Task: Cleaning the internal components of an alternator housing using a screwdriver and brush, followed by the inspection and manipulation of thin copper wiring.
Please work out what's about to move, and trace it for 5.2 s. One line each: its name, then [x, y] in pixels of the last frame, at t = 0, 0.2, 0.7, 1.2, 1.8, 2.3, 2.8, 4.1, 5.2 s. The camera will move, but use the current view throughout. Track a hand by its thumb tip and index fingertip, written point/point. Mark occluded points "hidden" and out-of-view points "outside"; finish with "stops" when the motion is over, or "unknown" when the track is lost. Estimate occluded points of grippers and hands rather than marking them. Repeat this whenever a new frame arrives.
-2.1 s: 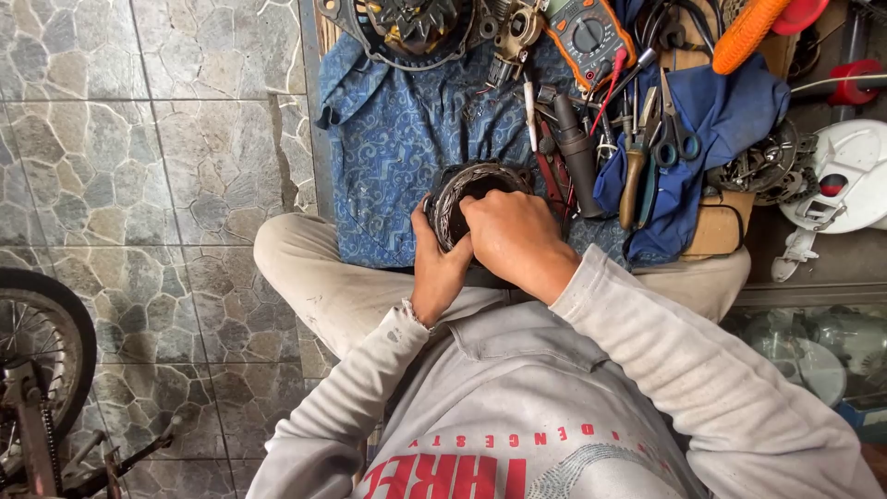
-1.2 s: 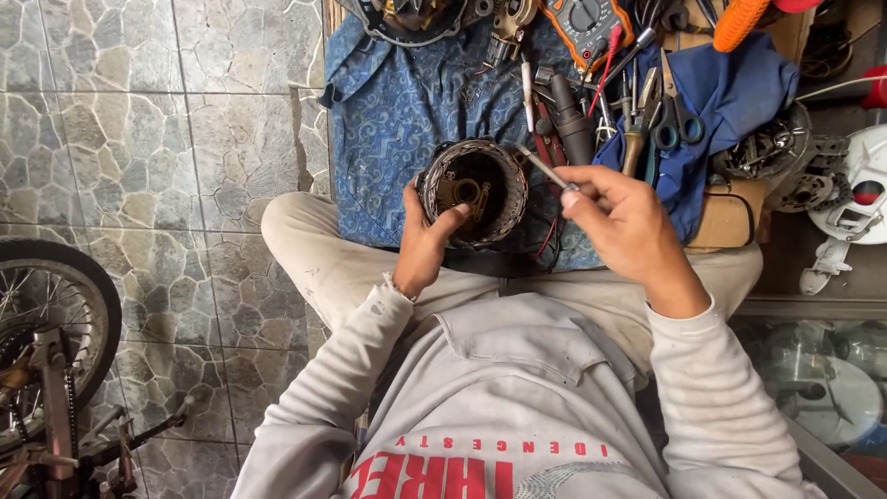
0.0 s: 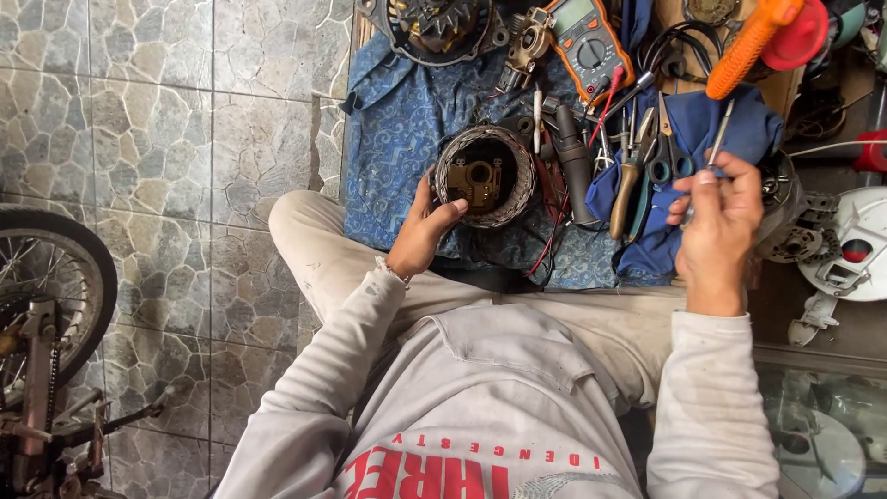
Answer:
round alternator housing with stator windings: [485, 176] [485, 176] [486, 173] [484, 173] [482, 174] [483, 179] [482, 181] [436, 194] [436, 194]
small clear-handled screwdriver: [712, 157] [720, 164] [864, 51] [831, 25] [749, 144] [851, 41] [839, 40] [409, 107] [427, 160]
round red lid: [798, 36] [798, 36] [798, 34] [795, 31] [704, 152] [630, 184] stops
small whitish cup: hidden hidden hidden hidden [792, 35] [792, 35] [798, 44] [387, 131] [409, 143]
left hand: [455, 206]/[442, 164] [461, 216]/[448, 168] [467, 215]/[437, 163] [468, 216]/[436, 162] [466, 214]/[433, 161] [467, 219]/[436, 164] [466, 220]/[434, 166] [410, 165]/[360, 91] [425, 169]/[384, 111]
right hand: [702, 176]/[713, 158] [712, 175]/[720, 158] [816, 61]/[834, 42] [806, 30]/[814, 26] [716, 163]/[721, 157] [846, 69]/[853, 51] [810, 71]/[797, 71] [419, 124]/[423, 112] [441, 168]/[432, 157]

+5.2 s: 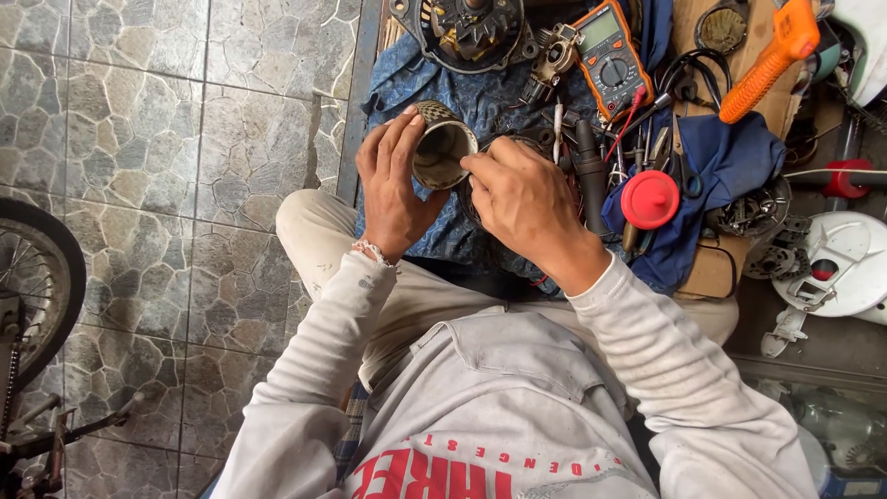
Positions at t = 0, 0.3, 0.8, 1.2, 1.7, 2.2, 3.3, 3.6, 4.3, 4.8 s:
round alternator housing with stator windings: [496, 194] [496, 194] [496, 194] [496, 194] [519, 196] [519, 202] [510, 190] stops
small clear-handled screwdriver: [462, 166] [465, 166] [584, 125] [634, 156] [637, 182] [578, 215] [531, 197] stops
small whitish cup: [442, 148] [445, 148] [419, 110] stops
left hand: [450, 175]/[422, 116] [456, 173]/[424, 113] [446, 141]/[390, 88] [446, 139]/[392, 87] [514, 223]/[465, 198] [494, 224]/[465, 215] stops
right hand: [476, 175]/[466, 164] [481, 176]/[468, 163] [605, 145]/[603, 131] [647, 176]/[648, 163] [656, 202]/[655, 188] [587, 227]/[588, 212] [526, 199]/[525, 195] stops

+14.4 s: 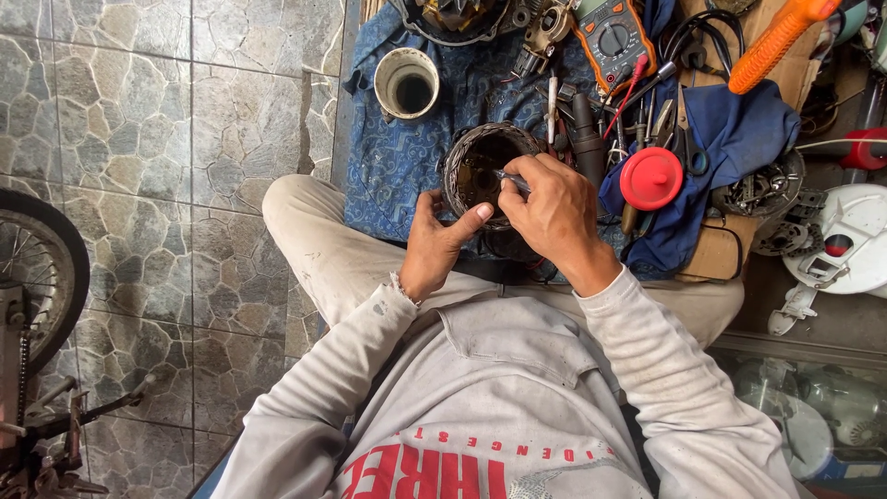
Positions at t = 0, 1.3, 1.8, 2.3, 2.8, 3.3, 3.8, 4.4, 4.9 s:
round alternator housing with stator windings: [491, 172] [491, 172] [493, 172] [493, 173] [497, 181] [507, 194] [518, 193] stops
small clear-handled screwdriver: [511, 177] [510, 179] [509, 179] [508, 179] [536, 188] [608, 185] [593, 181] [589, 174] [537, 179]
small whitish cup: [406, 83] [406, 83] [406, 83] [406, 83] [406, 83] [406, 83] [406, 83] [412, 86] [420, 102]
left hand: [490, 208]/[452, 193] [490, 207]/[450, 192] [490, 208]/[451, 193] [490, 208]/[451, 193] [493, 214]/[453, 196] [477, 214]/[452, 198] [499, 196]/[452, 190] [454, 120]/[371, 47] [450, 136]/[399, 67]
right hand: [510, 183]/[510, 176] [509, 185]/[510, 180] [508, 184]/[508, 179] [507, 183]/[507, 178] [534, 195]/[533, 185] [613, 198]/[613, 184] [598, 194]/[598, 177] [595, 193]/[598, 172] [545, 197]/[549, 175]

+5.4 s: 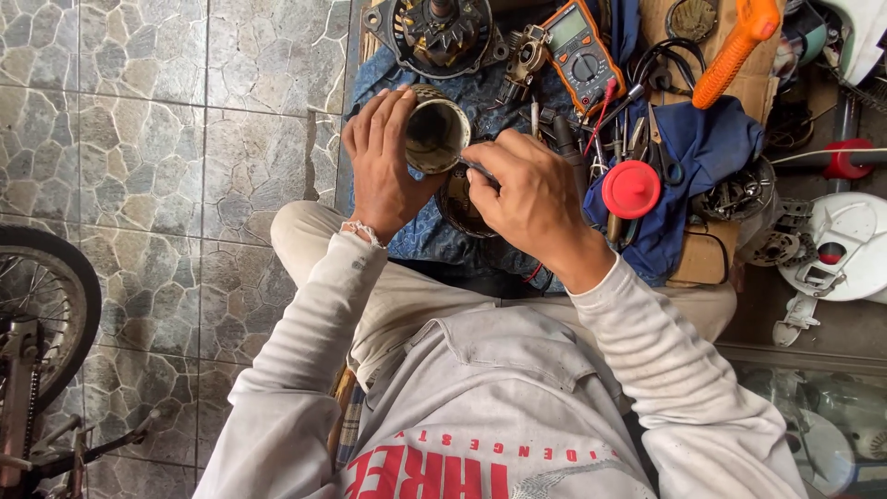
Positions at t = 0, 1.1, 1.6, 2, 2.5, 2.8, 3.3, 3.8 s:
round alternator housing with stator windings: [471, 201] [471, 201] [471, 201] [493, 190] [502, 179] [491, 155] [464, 151] [459, 150]
small clear-handled screwdriver: [470, 164] [600, 152] [595, 186] [563, 207] [549, 195] [542, 185] [524, 176] [522, 177]
small whitish cup: [432, 132] [400, 114] stops
left hand: [447, 159]/[413, 93] [433, 138]/[371, 93] [411, 171]/[378, 151] [482, 224]/[431, 194] [487, 204]/[437, 195] [510, 207]/[430, 172] [505, 220]/[426, 176] [504, 217]/[426, 175]
right hand: [475, 173]/[467, 155] [626, 166]/[623, 157] [618, 194]/[615, 184] [573, 213]/[574, 202] [555, 200]/[554, 191] [540, 185]/[539, 180] [527, 177]/[527, 173] [525, 178]/[525, 175]

